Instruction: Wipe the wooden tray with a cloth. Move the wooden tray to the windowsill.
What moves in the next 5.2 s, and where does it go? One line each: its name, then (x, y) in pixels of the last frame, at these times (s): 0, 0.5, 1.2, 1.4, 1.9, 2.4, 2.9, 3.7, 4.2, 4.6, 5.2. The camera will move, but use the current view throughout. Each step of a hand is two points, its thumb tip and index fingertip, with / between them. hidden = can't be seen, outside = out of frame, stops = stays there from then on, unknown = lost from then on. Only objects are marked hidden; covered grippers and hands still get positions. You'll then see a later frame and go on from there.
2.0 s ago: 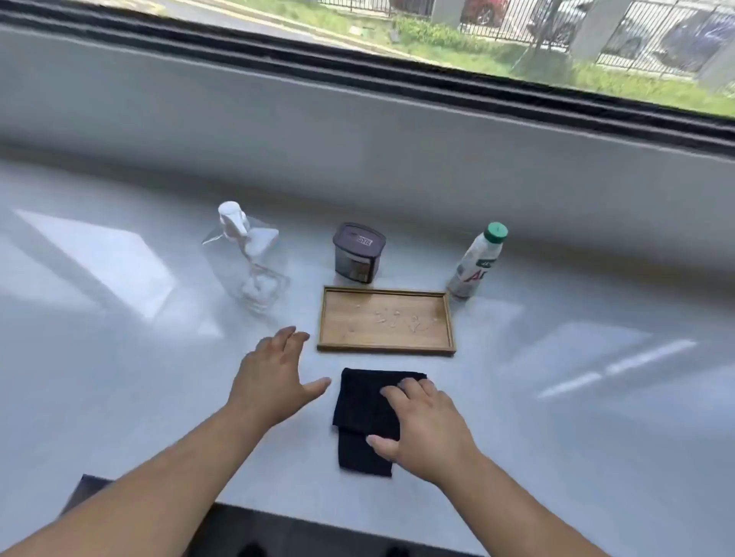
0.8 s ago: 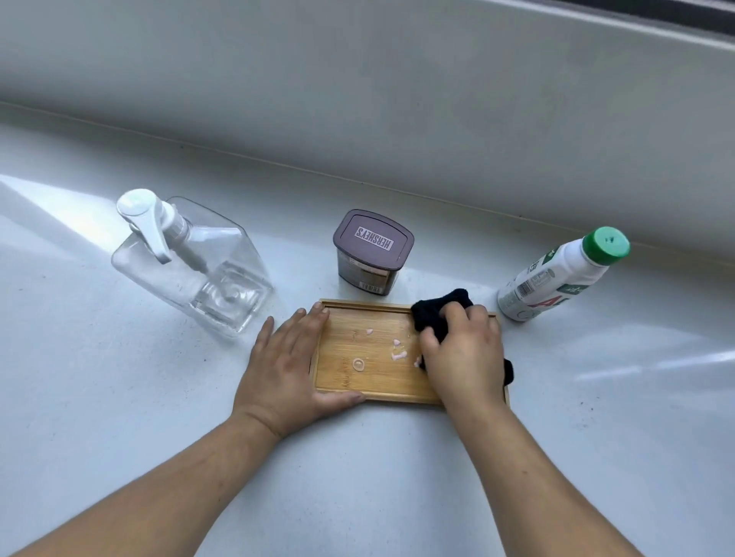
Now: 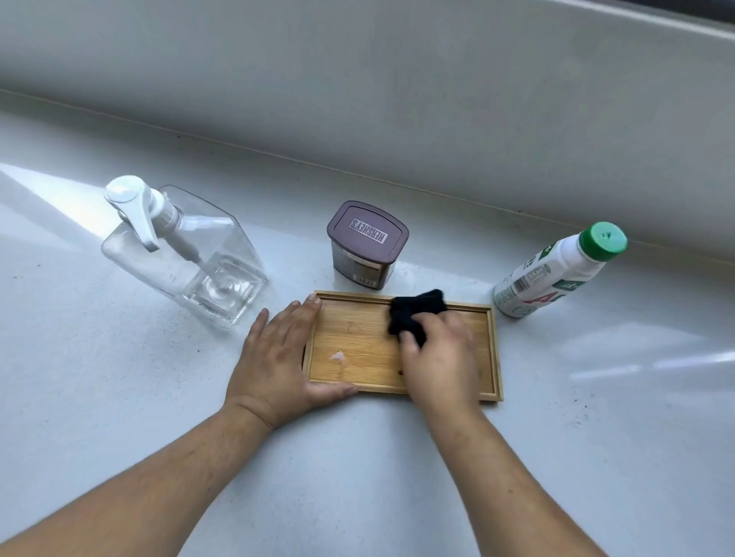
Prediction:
black cloth: (416, 315) (403, 357) (420, 349) (441, 367) (359, 519) stops
wooden tray: (400, 347) (400, 347) (400, 347) (400, 347) (404, 350) (407, 358) (520, 392) (651, 347) (674, 310) (670, 297) (679, 287)
left hand: (355, 389)/(314, 300) (354, 390)/(314, 300) (355, 389)/(319, 305) (354, 389)/(320, 308) (319, 353)/(308, 332) (314, 352)/(320, 336) (447, 387)/(465, 388) (654, 338)/(646, 323) (692, 289)/(670, 285) (697, 275)/(672, 275) (674, 374)/(635, 348)
right hand: (408, 335)/(415, 321) (410, 376)/(405, 360) (423, 376)/(421, 355) (448, 398)/(444, 371) (433, 426)/(453, 392) (528, 373)/(512, 368) outside/(666, 428) outside outside outside (705, 383)/(702, 350)

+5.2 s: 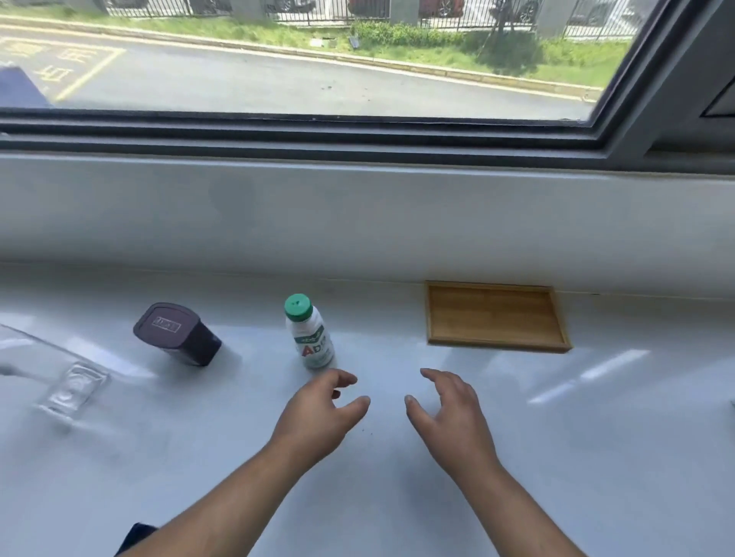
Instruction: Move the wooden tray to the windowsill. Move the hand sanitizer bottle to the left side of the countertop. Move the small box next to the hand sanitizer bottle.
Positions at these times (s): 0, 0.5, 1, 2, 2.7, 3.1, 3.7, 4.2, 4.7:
clear pump sanitizer bottle: (44, 377) (44, 377) (71, 354) outside outside outside outside stops
left hand: (366, 396)/(355, 380) (57, 445)/(41, 440) outside outside unknown
right hand: (410, 397)/(422, 369) (140, 443)/(168, 408) (27, 392)/(72, 396) outside unknown

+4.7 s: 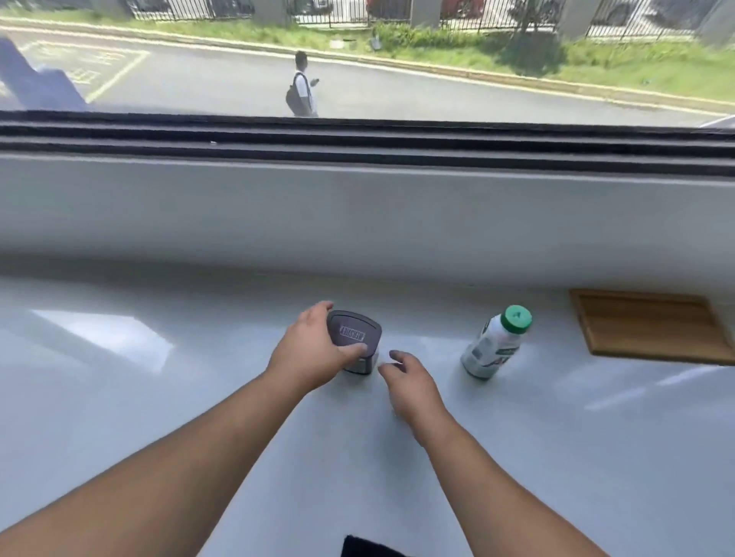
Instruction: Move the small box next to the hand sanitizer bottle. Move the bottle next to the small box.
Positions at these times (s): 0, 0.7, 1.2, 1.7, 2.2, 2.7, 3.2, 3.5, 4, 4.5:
small box with purple-brown lid: (354, 340) (293, 361) outside outside outside outside stops
white bottle with green cap: (496, 343) (496, 343) (496, 343) (496, 343) (496, 343) (496, 343) (496, 343) (496, 343) (497, 341) (482, 341)
left hand: (364, 345)/(329, 304) (277, 363)/(257, 335) outside outside outside outside (42, 522)/(19, 468) (320, 405)/(298, 354) (525, 359)/(487, 311) (506, 354)/(494, 326)
right hand: (382, 367)/(387, 355) (315, 379)/(297, 378) outside outside outside outside (178, 470)/(217, 415) (411, 408)/(436, 376) (518, 379)/(522, 371) (495, 374)/(481, 371)

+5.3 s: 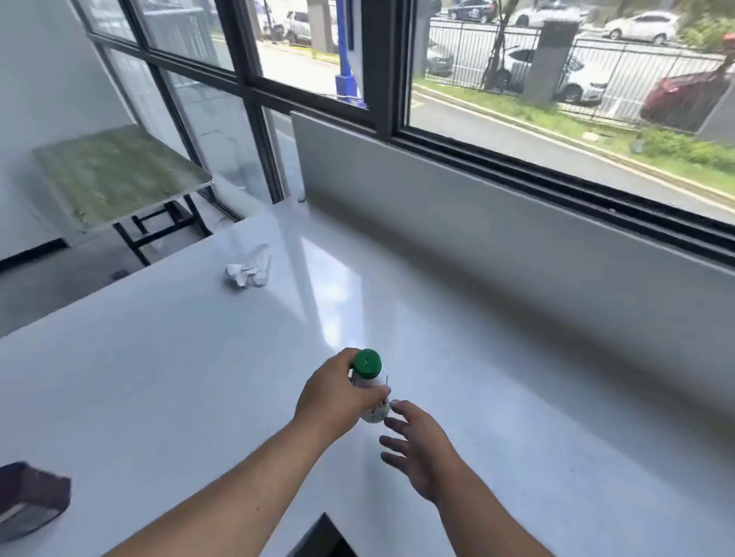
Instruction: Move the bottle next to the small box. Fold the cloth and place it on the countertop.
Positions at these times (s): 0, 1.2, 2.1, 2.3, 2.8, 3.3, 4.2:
black cloth: outside outside outside outside outside outside (675, 508)
white bottle with green cap: (371, 386) (60, 471) hidden hidden hidden hidden hidden
left hand: (388, 390)/(375, 363) (58, 478)/(44, 458) (454, 531)/(450, 488) outside outside outside outside
right hand: (391, 407)/(383, 409) (62, 495)/(78, 496) outside/(523, 533) outside outside outside outside

